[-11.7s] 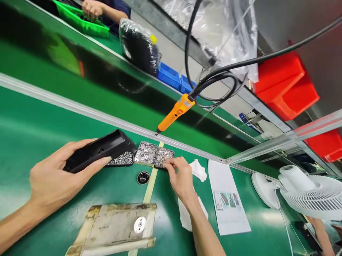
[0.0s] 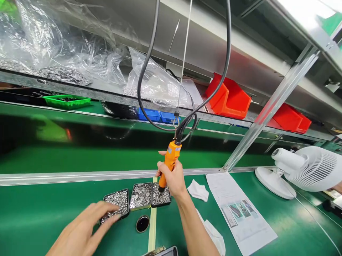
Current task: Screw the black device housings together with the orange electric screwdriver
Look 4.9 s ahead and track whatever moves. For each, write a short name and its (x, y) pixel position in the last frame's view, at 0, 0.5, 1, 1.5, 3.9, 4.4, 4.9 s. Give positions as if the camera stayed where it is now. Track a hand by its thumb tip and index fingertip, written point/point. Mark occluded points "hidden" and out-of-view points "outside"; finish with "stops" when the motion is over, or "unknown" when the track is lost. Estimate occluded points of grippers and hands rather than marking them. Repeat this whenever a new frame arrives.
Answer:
orange electric screwdriver: (169, 164) (170, 167) (171, 177) (168, 182) (153, 191) (154, 191) (173, 192)
black device housing: (167, 252) (167, 252) (167, 252) (167, 252) hidden hidden outside
right hand: (158, 163)/(160, 153) (158, 164)/(156, 160) (161, 167)/(157, 174) (147, 179)/(146, 185) (133, 191)/(139, 195) (133, 190)/(139, 194) (164, 184)/(158, 195)

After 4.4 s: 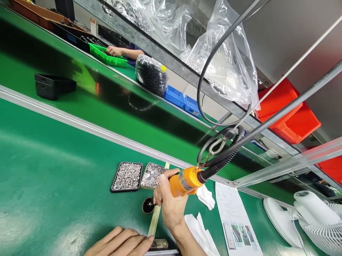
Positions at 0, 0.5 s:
orange electric screwdriver: (180, 184) (246, 223)
right hand: (161, 174)/(162, 179) (223, 199)/(217, 213)

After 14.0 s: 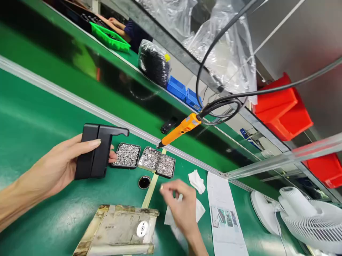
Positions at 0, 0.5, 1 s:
right hand: (163, 185)/(160, 188) (143, 239)/(141, 225) (148, 238)/(144, 225)

